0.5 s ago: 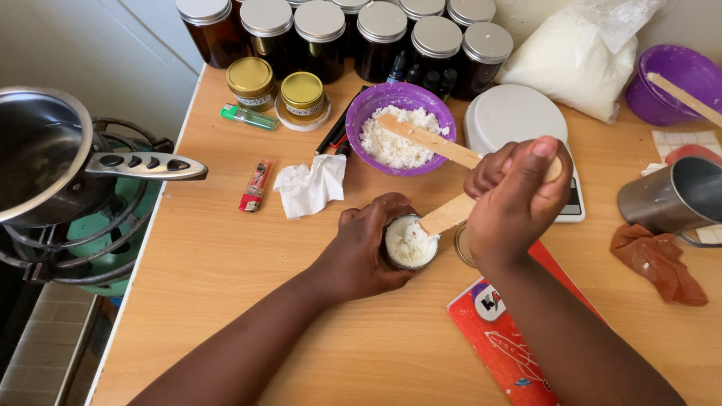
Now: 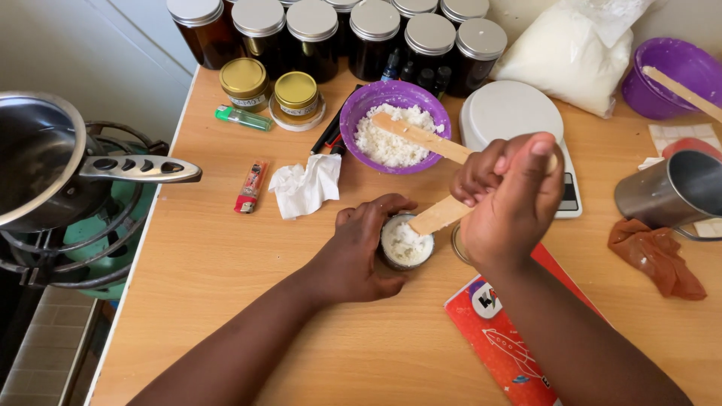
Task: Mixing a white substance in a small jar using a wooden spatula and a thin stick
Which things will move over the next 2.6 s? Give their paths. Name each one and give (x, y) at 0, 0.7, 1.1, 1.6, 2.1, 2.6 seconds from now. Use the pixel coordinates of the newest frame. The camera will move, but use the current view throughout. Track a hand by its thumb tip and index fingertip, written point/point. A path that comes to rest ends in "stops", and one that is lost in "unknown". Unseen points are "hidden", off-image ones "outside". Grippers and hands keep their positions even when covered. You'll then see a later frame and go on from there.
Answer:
flat wooden spatula: (457, 206) (448, 218) (456, 202) (462, 208) (447, 217) (459, 197)
right hand: (549, 141)/(506, 168) (512, 183)/(491, 207) (534, 124)/(503, 152) (562, 146)/(515, 171) (516, 183)/(486, 202) (532, 116)/(506, 148)

